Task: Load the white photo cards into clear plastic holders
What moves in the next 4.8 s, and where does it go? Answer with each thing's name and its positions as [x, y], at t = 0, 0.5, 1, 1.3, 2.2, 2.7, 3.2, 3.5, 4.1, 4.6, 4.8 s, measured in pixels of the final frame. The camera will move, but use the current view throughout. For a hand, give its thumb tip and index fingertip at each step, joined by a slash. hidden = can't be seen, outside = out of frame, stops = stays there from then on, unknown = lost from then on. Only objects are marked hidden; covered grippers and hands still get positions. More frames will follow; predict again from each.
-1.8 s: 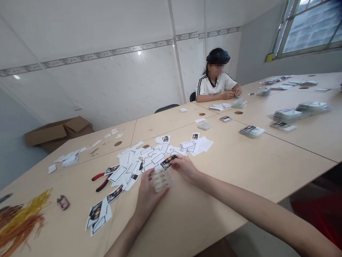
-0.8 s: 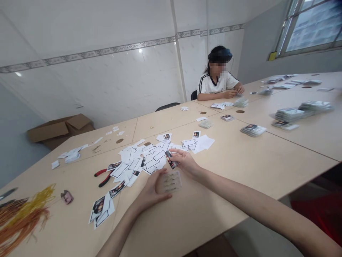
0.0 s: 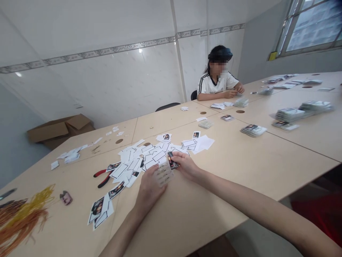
clear plastic card holder: [163, 175] [167, 178] [155, 179] [156, 180] [152, 181] [157, 185] [160, 188] [162, 190] stops
photo card with dark portrait: [172, 160] [170, 161] [168, 166] [168, 170] [161, 171] [162, 172] [163, 172] [161, 182] stops
left hand: [165, 185]/[159, 167] [167, 190]/[159, 169] [164, 189]/[146, 175] [152, 191]/[147, 172] [140, 172]/[156, 167] [146, 173]/[158, 171] [151, 174]/[164, 176] [154, 175]/[165, 177] [157, 177]/[167, 181] stops
right hand: [171, 159]/[172, 159] [169, 159]/[171, 153] [168, 166]/[167, 156] [168, 169]/[164, 159] [165, 171]/[165, 169] [163, 175]/[165, 174] [162, 171]/[163, 175] [159, 183]/[162, 185] [161, 182]/[163, 188] stops

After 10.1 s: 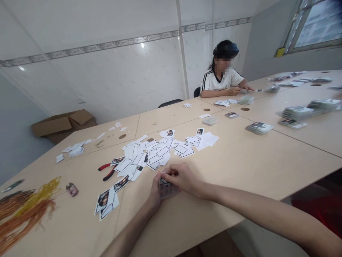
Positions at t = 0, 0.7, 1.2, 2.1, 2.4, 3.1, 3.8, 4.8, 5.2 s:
clear plastic card holder: [169, 186] [169, 186] [167, 184] [165, 182] stops
left hand: [163, 170]/[175, 174] [163, 170]/[174, 173] [164, 173]/[171, 171] [158, 169]/[168, 167] [157, 168]/[168, 168] [155, 171]/[166, 166] [157, 170]/[166, 166] [158, 170]/[166, 166] [160, 169]/[168, 165]
right hand: [164, 175]/[166, 181] [163, 177]/[166, 180] [164, 178]/[164, 180] [165, 176]/[162, 174] [164, 173]/[166, 173] [167, 169]/[166, 172] [167, 168]/[166, 170] stops

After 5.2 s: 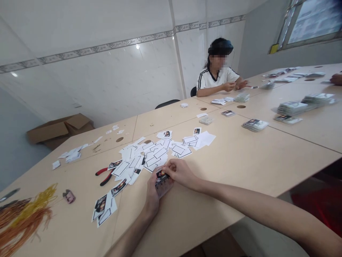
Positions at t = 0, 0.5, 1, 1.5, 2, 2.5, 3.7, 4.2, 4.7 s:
left hand: [156, 172]/[165, 168] [156, 172]/[165, 168] [155, 172]/[164, 168] [151, 173]/[162, 168] [149, 174]/[160, 168] [150, 174]/[160, 168] [154, 173]/[163, 168] [157, 173]/[165, 169] [157, 173]/[166, 169]
right hand: [163, 169]/[165, 173] [162, 168]/[164, 175] [162, 168]/[165, 174] [163, 168]/[164, 168] [164, 170]/[164, 166] [166, 169]/[166, 165] [166, 168]/[168, 163] stops

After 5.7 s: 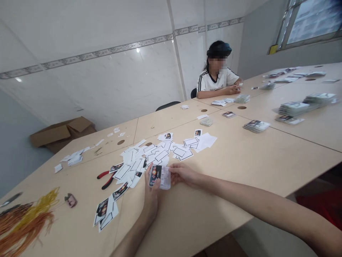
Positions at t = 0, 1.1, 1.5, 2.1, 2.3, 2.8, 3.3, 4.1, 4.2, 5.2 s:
clear plastic card holder: [160, 176] [169, 174] [167, 172] [159, 173] [160, 172] [161, 173] [160, 174] [165, 172] [165, 172] [170, 177]
photo card with dark portrait: [156, 176] [165, 176] [163, 174] [157, 174] [157, 174] [158, 177] [157, 177] [164, 177] [164, 178] [173, 181]
left hand: [157, 176]/[151, 165] [172, 181]/[162, 172] [168, 179]/[157, 172] [164, 177]/[150, 175] [162, 177]/[150, 175] [157, 175]/[149, 175] [151, 175]/[147, 177] [169, 179]/[159, 177] [169, 179]/[158, 178] [162, 174]/[160, 165]
right hand: [166, 169]/[168, 174] [174, 161]/[174, 164] [173, 160]/[171, 164] [168, 170]/[165, 165] [168, 170]/[165, 165] [168, 171]/[164, 166] [168, 172]/[163, 164] [171, 165]/[168, 164] [171, 165]/[168, 165] [170, 162]/[172, 163]

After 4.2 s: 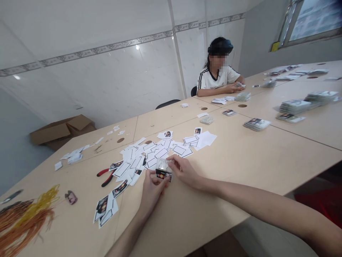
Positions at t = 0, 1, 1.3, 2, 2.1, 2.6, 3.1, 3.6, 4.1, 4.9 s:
clear plastic card holder: [164, 170] [169, 174] [164, 174] [162, 170] [162, 170] [166, 173] [165, 172] [165, 171] [166, 176] [166, 173]
photo card with dark portrait: [164, 176] [173, 179] [168, 176] [166, 170] [166, 170] [170, 174] [169, 173] [170, 171] [170, 177] [171, 175]
left hand: [168, 177]/[158, 175] [162, 172]/[160, 163] [157, 171]/[158, 165] [156, 170]/[158, 167] [155, 170]/[158, 167] [160, 172]/[162, 169] [158, 173]/[161, 168] [159, 174]/[161, 169] stops
right hand: [171, 163]/[167, 162] [170, 160]/[171, 161] [168, 162]/[169, 166] [165, 177]/[165, 167] [165, 181]/[164, 166] [168, 165]/[174, 171] [163, 187]/[168, 169] [163, 185]/[170, 169] [168, 164]/[174, 174] [163, 189]/[170, 173]

